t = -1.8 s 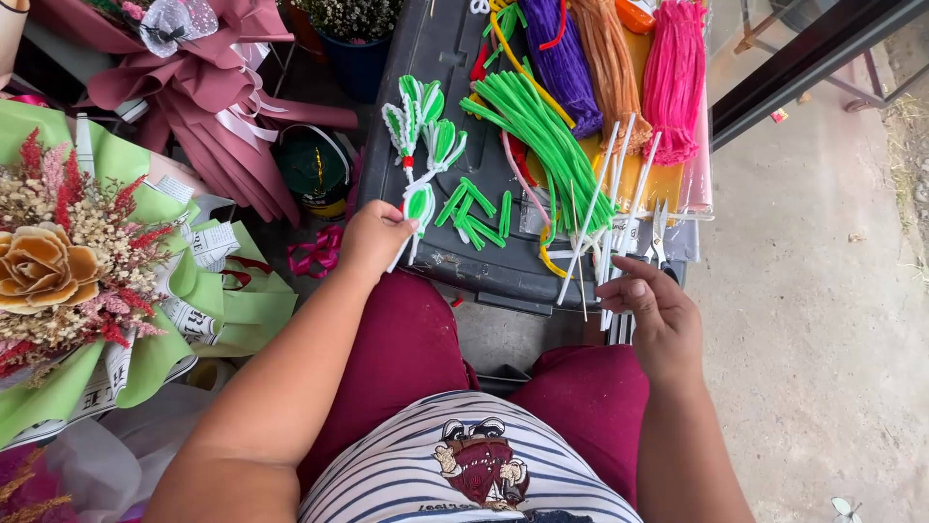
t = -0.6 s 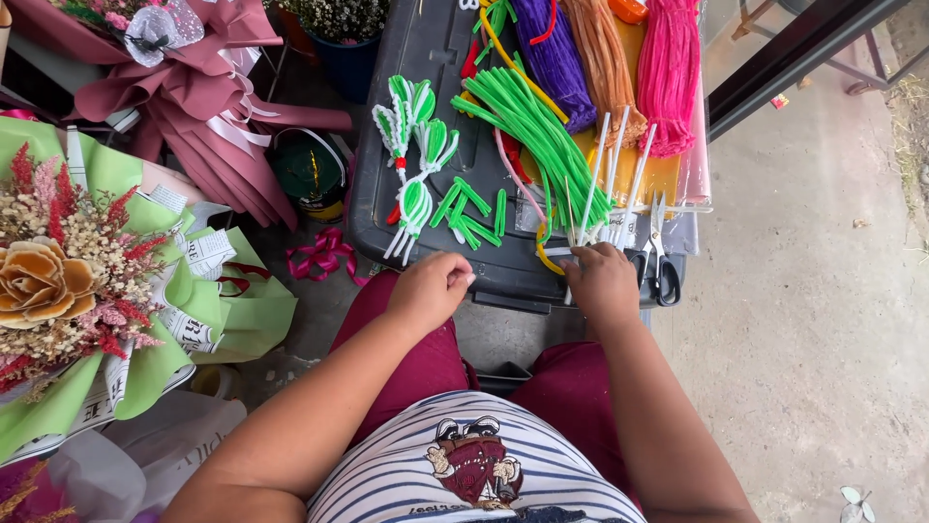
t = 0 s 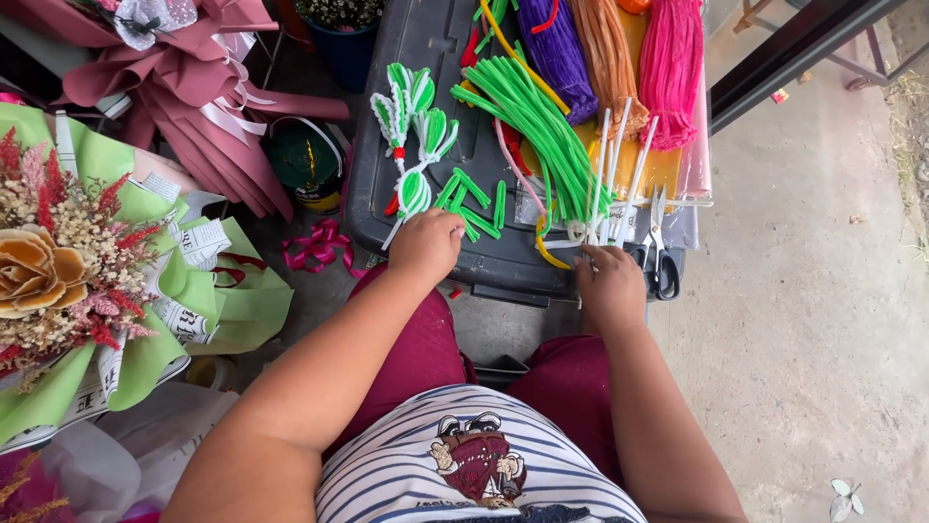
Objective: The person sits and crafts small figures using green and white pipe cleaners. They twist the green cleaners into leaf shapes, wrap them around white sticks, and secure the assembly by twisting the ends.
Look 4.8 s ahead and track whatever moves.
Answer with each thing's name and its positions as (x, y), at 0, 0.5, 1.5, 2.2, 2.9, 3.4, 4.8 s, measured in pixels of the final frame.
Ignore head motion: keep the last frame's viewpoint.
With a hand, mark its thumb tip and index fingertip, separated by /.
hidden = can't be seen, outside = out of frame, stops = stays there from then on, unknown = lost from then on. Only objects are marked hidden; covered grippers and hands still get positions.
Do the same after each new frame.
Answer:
bunch of folded green pipe cleaners: (462, 195) (479, 198) (486, 180) (495, 232) (486, 218) (488, 339) (510, 405)
left hand: (457, 232)/(461, 229) (463, 193)/(472, 176) (491, 168)/(485, 157) (497, 217)/(491, 205) (496, 197)/(497, 189) (499, 323)/(495, 305) (538, 372)/(541, 358)
right hand: (578, 262)/(584, 248) (589, 296)/(597, 275) (596, 286)/(595, 271) (546, 235)/(550, 222) (533, 318)/(538, 308) (541, 312)/(547, 303) (573, 347)/(573, 336)

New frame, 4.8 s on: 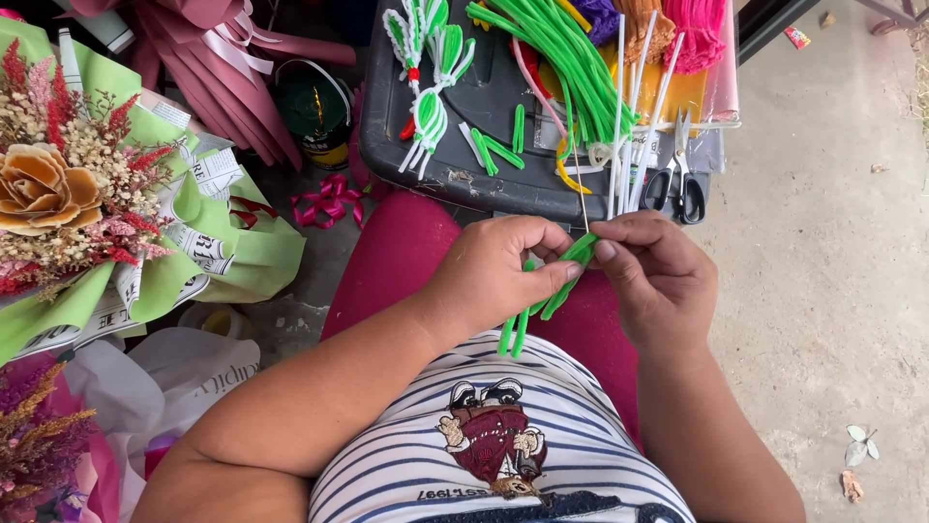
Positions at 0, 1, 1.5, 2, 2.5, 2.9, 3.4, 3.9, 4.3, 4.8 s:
bunch of folded green pipe cleaners: (546, 288) (550, 248) (546, 240) (513, 223) (579, 260) (575, 260) (559, 272) (555, 251) (546, 232) (548, 231)
left hand: (571, 266)/(573, 253) (561, 220)/(558, 211) (561, 208)/(554, 203) (528, 191)/(532, 188) (573, 270)/(577, 260) (572, 267)/(576, 261) (567, 257)/(569, 257) (564, 221)/(557, 216) (552, 213)/(546, 210) (559, 223)/(572, 217)
right hand: (607, 240)/(607, 230) (560, 258)/(535, 271) (514, 282)/(546, 205) (550, 275)/(558, 249) (610, 225)/(645, 186) (606, 227)/(643, 193) (585, 237)/(578, 227) (586, 239)/(567, 203) (533, 258)/(519, 271) (534, 258)/(523, 286)

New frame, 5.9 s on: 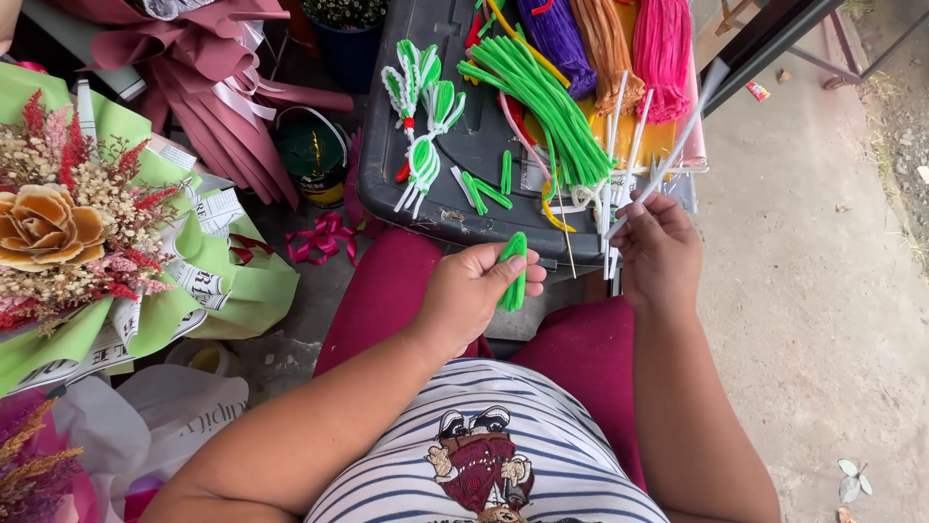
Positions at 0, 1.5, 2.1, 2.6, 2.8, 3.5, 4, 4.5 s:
bunch of folded green pipe cleaners: (512, 272) (520, 267) (532, 270) (538, 281) (540, 283) (541, 295) (539, 328) (532, 324)
long white pipe cleaner: (666, 157) (563, 354) (562, 309) (579, 325) (573, 314) (616, 238) (622, 236) (591, 271)
left hand: (521, 259)/(534, 254) (528, 256)/(541, 258) (542, 267)/(549, 271) (548, 283)/(549, 298) (551, 283)/(555, 290) (551, 294)/(560, 303) (564, 293)/(566, 302) (564, 289)/(571, 291)
right hand: (635, 207)/(637, 198) (539, 308)/(549, 299) (545, 294)/(555, 289) (534, 298)/(537, 255) (542, 297)/(551, 250) (562, 279)/(596, 269) (560, 280)/(579, 265) (572, 287)/(580, 282)

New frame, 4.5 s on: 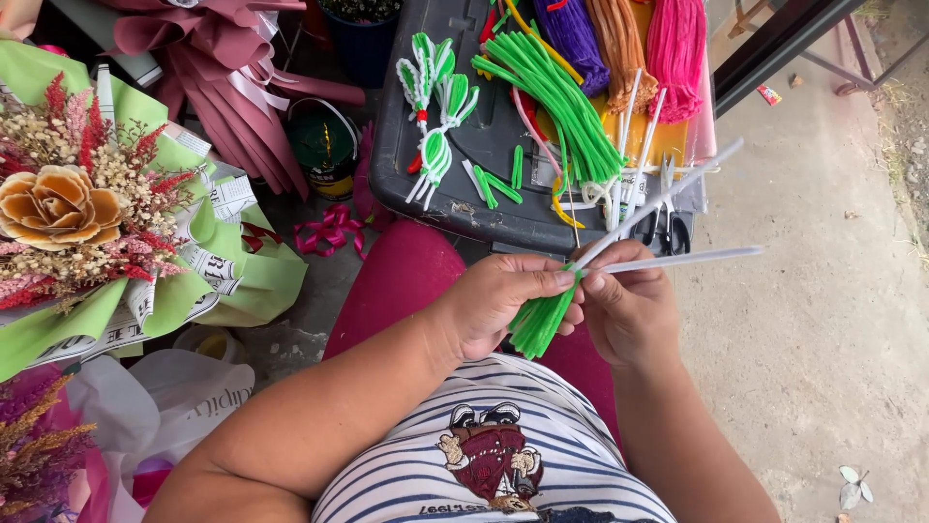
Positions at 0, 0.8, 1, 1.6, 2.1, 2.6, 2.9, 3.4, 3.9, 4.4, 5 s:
bunch of folded green pipe cleaners: (541, 314) (530, 319) (529, 331) (547, 295) (548, 268) (547, 271) (556, 267) (571, 260) (574, 262) (572, 270) (580, 271)
long white pipe cleaner: (607, 256) (584, 281) (594, 293) (580, 251) (574, 224) (560, 221) (548, 205) (579, 246) (580, 237) (585, 240) (592, 240)
left hand: (575, 280)/(582, 282) (557, 294)/(559, 310) (564, 304)/(566, 317) (562, 271)/(561, 270) (558, 233)/(558, 230) (558, 230)/(560, 231) (569, 246)/(585, 235) (556, 241)/(558, 236) (574, 239)/(571, 229) (570, 236)/(572, 228) (575, 238)/(575, 235)
right hand: (583, 278)/(591, 274) (597, 289)/(598, 268) (587, 300)/(587, 289) (598, 271)/(595, 266) (570, 255)/(560, 265) (549, 248)/(534, 254) (571, 252)/(560, 277) (585, 262)/(569, 264) (566, 264)/(553, 268) (572, 265)/(560, 277) (576, 272)/(555, 284)

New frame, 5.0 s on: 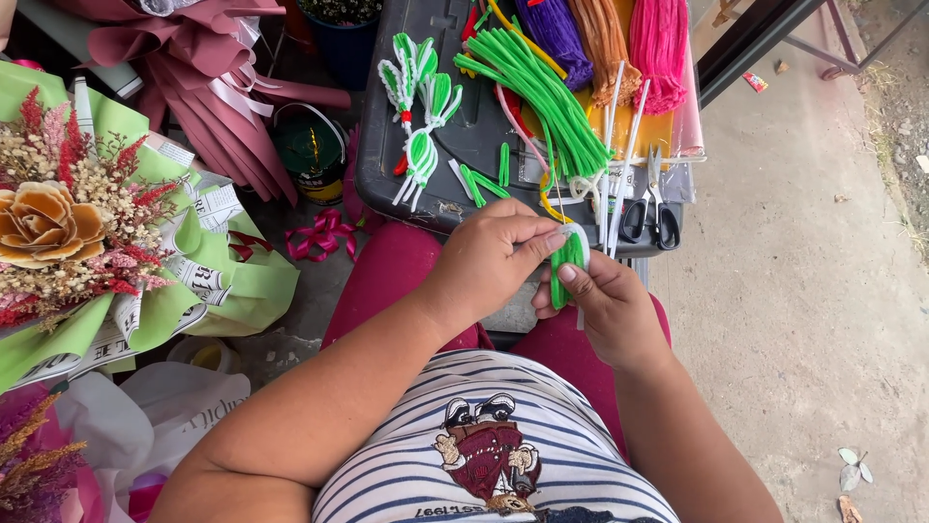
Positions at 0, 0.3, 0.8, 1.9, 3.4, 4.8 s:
bunch of folded green pipe cleaners: (566, 266) (564, 267) (571, 269) (572, 261) (563, 238) (557, 245)
long white pipe cleaner: (576, 234) (575, 238) (583, 242) (577, 233) (566, 216) (557, 225)
left hand: (559, 233)/(560, 230) (554, 247)/(561, 242) (569, 250)/(567, 237) (574, 224)/(575, 232) (573, 236)/(562, 246) (579, 247)/(561, 256)
right hand: (562, 266)/(542, 280) (551, 267)/(537, 277) (549, 281)/(539, 302) (554, 282)/(538, 309) (571, 258)/(565, 253) (558, 275)/(550, 309)

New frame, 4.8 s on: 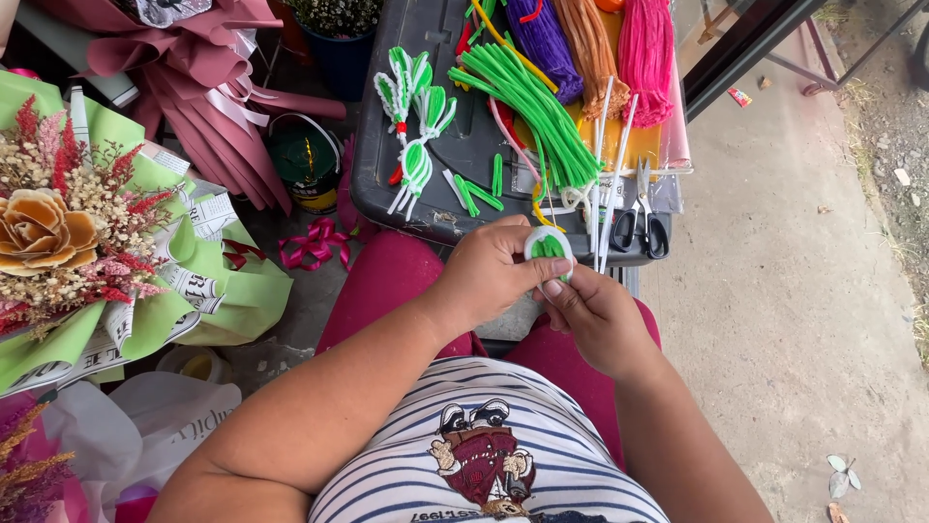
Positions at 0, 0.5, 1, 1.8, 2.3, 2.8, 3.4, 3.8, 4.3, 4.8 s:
bunch of folded green pipe cleaners: (549, 253) (540, 248) (537, 240) (531, 232) (526, 229) (525, 257) (540, 261) (533, 274) (556, 269) (578, 264)
long white pipe cleaner: (549, 234) (533, 225) (527, 216) (523, 212) (519, 211) (516, 248) (547, 267) (562, 247) (567, 287) (597, 251)
left hand: (570, 255)/(553, 264) (565, 254)/(550, 266) (562, 241)/(553, 243) (555, 226)/(549, 225) (556, 230)/(549, 231) (513, 209)/(523, 207) (534, 268)/(526, 273) (547, 263)/(553, 268) (550, 280)/(547, 285) (572, 271)/(572, 274)
right hand: (550, 283)/(542, 315) (550, 279)/(541, 308) (551, 273)/(543, 266) (544, 259)/(568, 233) (554, 254)/(562, 245) (569, 254)/(567, 250) (546, 257)/(549, 249) (587, 248)/(593, 223) (552, 276)/(558, 276) (579, 259)/(578, 259)

